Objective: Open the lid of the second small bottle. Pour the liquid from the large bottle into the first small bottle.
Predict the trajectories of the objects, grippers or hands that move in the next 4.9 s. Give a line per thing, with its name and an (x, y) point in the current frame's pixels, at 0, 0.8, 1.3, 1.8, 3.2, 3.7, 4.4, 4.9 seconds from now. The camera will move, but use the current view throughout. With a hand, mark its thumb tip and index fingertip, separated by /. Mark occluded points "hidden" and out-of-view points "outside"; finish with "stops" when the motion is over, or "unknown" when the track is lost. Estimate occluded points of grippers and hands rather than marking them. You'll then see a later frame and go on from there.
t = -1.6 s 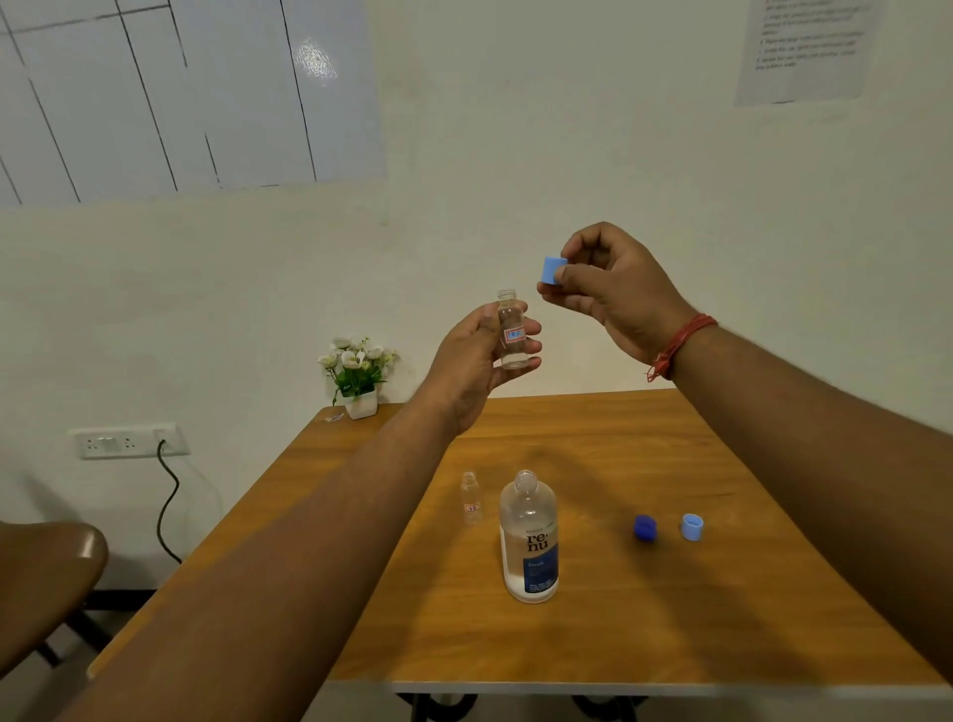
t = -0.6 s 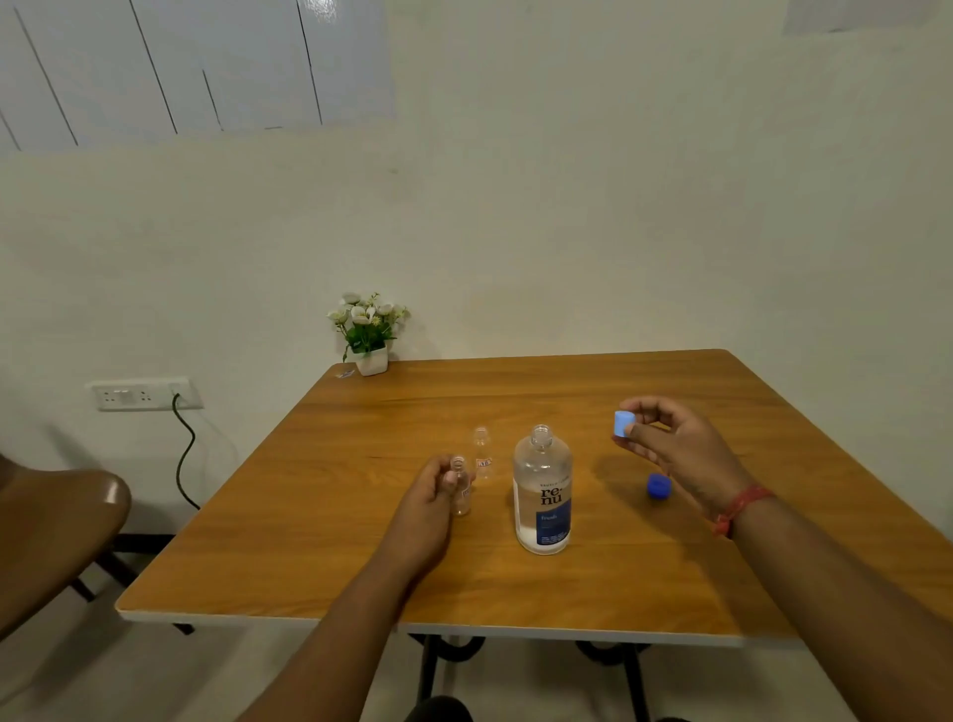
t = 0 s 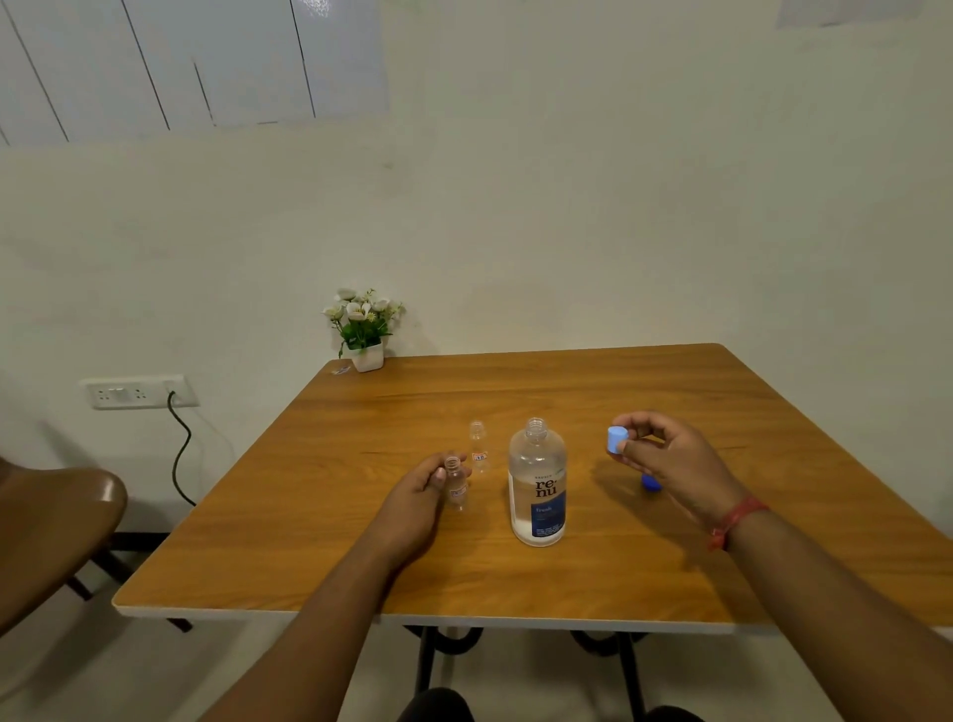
small clear bottle: (456, 484) (458, 482) (458, 482) (458, 482) (456, 483) (455, 484) (478, 468) (513, 362)
light blue cap: (616, 439) (706, 451) (710, 520) stops
large clear bottle with blue label: (538, 484) (538, 484) (538, 484) (538, 484) (537, 482) (537, 486) (573, 454) (624, 363)
left hand: (440, 466)/(465, 454) (388, 469)/(400, 450) (487, 530)/(483, 500) (488, 522)/(487, 499) (450, 471)/(458, 461) (451, 469)/(459, 459) (470, 443)/(487, 437) (505, 335)/(528, 337)
right hand: (618, 445)/(612, 424) (703, 449)/(693, 426) (702, 522)/(699, 520) (701, 514)/(704, 485) (530, 525)/(538, 452) (527, 543)/(535, 456) (561, 508)/(571, 427) (623, 418)/(621, 335)

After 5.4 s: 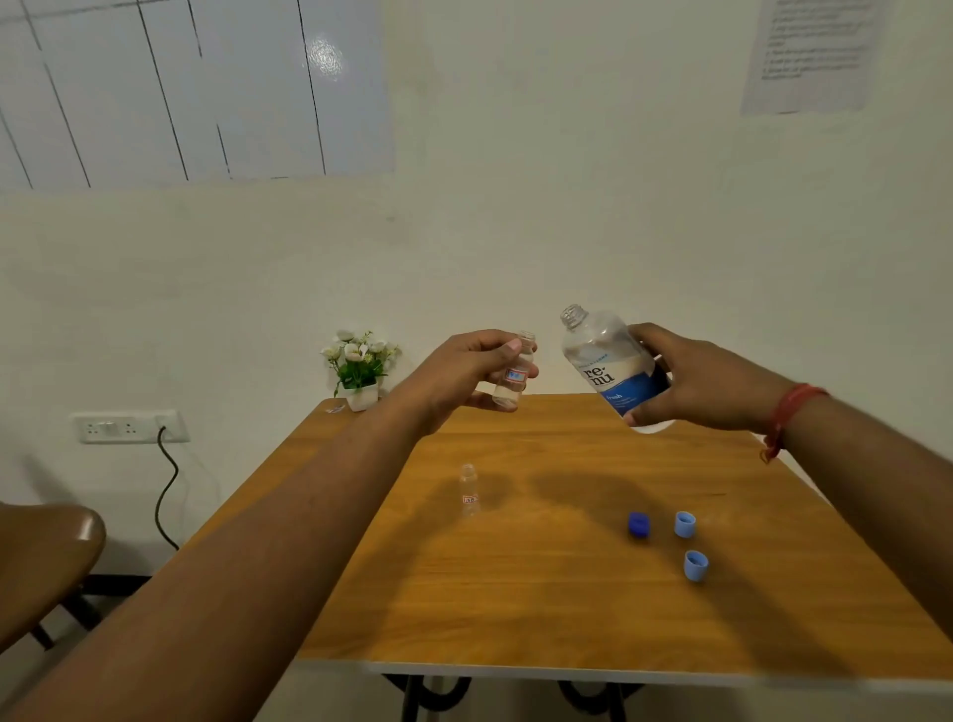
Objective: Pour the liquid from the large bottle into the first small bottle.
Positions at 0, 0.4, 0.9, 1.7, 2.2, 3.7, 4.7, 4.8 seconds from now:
small clear bottle: (514, 372) (518, 365) (518, 370) (517, 377) (516, 381) (516, 385) (519, 394) (519, 394)
left hand: (514, 341)/(532, 348) (519, 333)/(539, 341) (523, 339)/(542, 345) (520, 347)/(537, 352) (520, 351)/(539, 356) (517, 357)/(538, 363) (523, 364)/(545, 370) (523, 365)/(545, 371)
right hand: (624, 420)/(615, 338) (630, 417)/(615, 329) (631, 421)/(610, 332) (638, 414)/(609, 330) (645, 410)/(608, 329) (653, 400)/(602, 328) (660, 404)/(604, 330) (660, 403)/(604, 328)

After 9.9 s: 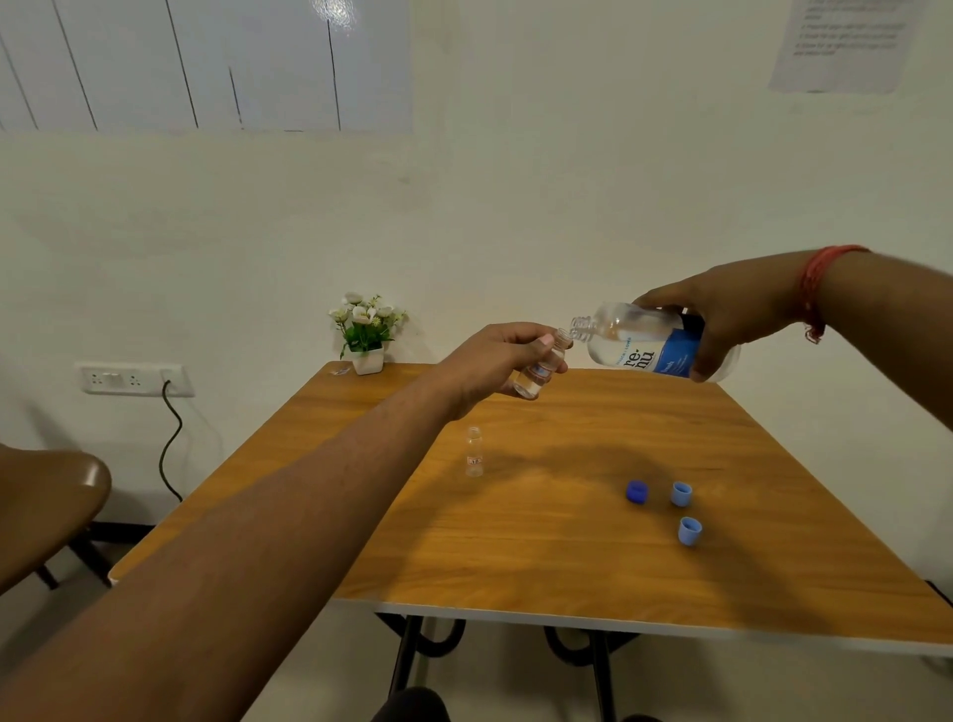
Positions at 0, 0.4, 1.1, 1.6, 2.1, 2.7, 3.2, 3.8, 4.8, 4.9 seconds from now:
right hand: (688, 375)/(633, 307) (686, 378)/(631, 309) (687, 379)/(631, 312) (690, 381)/(632, 312) (693, 379)/(634, 314) (691, 382)/(632, 316) (693, 382)/(636, 314) (696, 384)/(637, 317) (692, 389)/(642, 334) (693, 387)/(648, 340)

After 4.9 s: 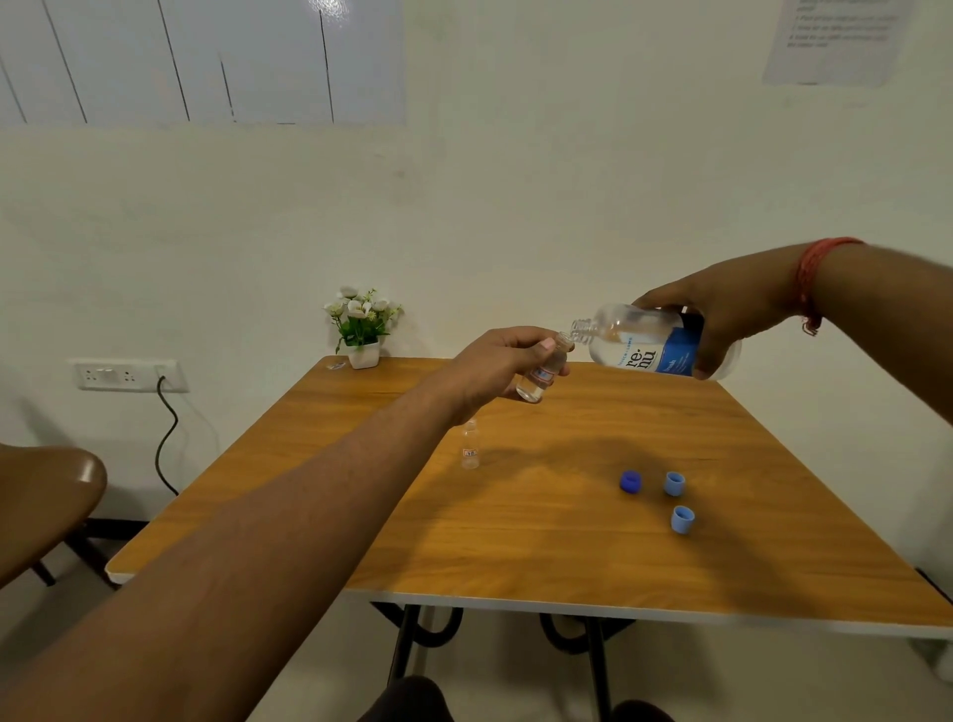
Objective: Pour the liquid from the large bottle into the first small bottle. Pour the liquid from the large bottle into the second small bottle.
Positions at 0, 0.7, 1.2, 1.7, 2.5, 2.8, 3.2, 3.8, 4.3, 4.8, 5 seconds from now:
small clear bottle: (543, 368) (544, 374) (533, 386) (490, 452) (479, 479) stops
small clear bottle: (471, 445) (471, 445) (471, 445) (471, 445) (471, 445) (471, 445) (471, 445) (471, 445) (471, 445) (477, 421) (475, 420)
large clear bottle with blue label: (654, 341) (640, 367) (613, 396) (592, 448) (580, 462) stops
left hand: (550, 340)/(570, 343) (545, 347)/(563, 346) (528, 365)/(547, 360) (488, 433)/(502, 427) (471, 467)/(491, 458) (476, 469)/(492, 460) (475, 467)/(492, 461) (475, 465)/(490, 466) (445, 442)/(452, 434) (471, 435)/(471, 423) (470, 435)/(470, 425)
right hand: (685, 376)/(641, 330) (667, 407)/(627, 342) (612, 445)/(604, 376) (579, 493)/(591, 430) (566, 503)/(582, 440) (568, 502)/(582, 445) (564, 506)/(580, 449) (565, 504)/(582, 448) (569, 501)/(590, 441) (564, 504)/(578, 450) (564, 504)/(579, 451)

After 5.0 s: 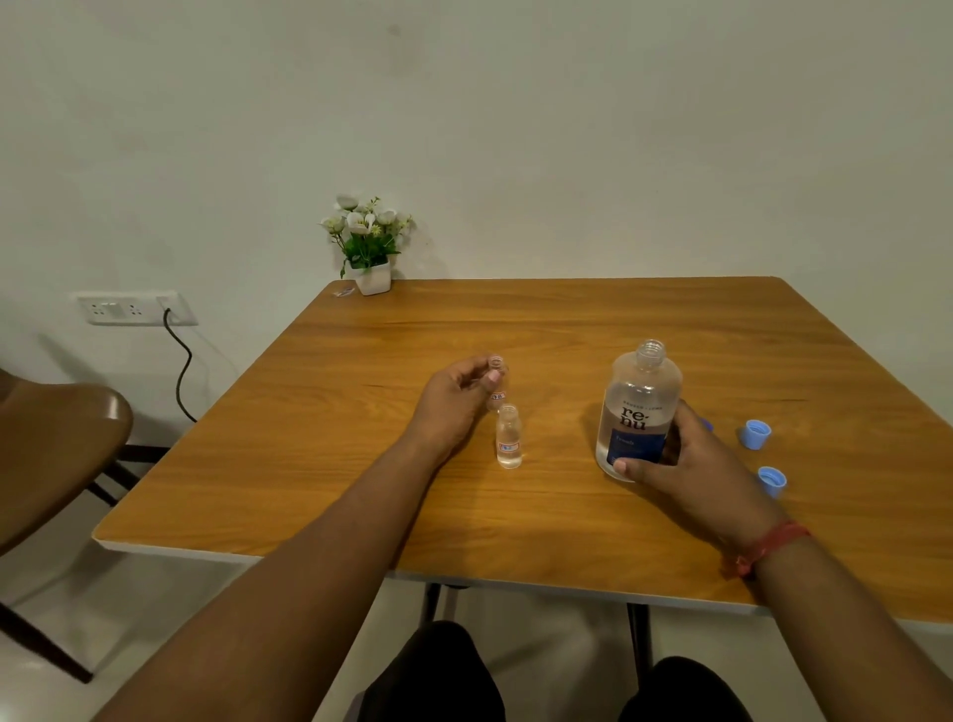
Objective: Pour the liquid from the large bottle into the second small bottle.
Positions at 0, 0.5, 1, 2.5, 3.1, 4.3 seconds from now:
small clear bottle: (497, 383) (484, 368) (530, 319) (638, 370) (614, 377) (606, 396)
large clear bottle with blue label: (637, 412) (641, 400) (686, 303) (745, 274) stops
left hand: (496, 376)/(495, 363) (495, 333)/(496, 321) (534, 258)/(544, 248) (599, 259)/(613, 252) (593, 274)/(604, 265) (594, 284)/(604, 276)
right hand: (615, 466)/(635, 399) (620, 452)/(639, 387) (671, 371)/(687, 280) (781, 346)/(766, 198) (782, 346)/(755, 204) (810, 330)/(748, 197)

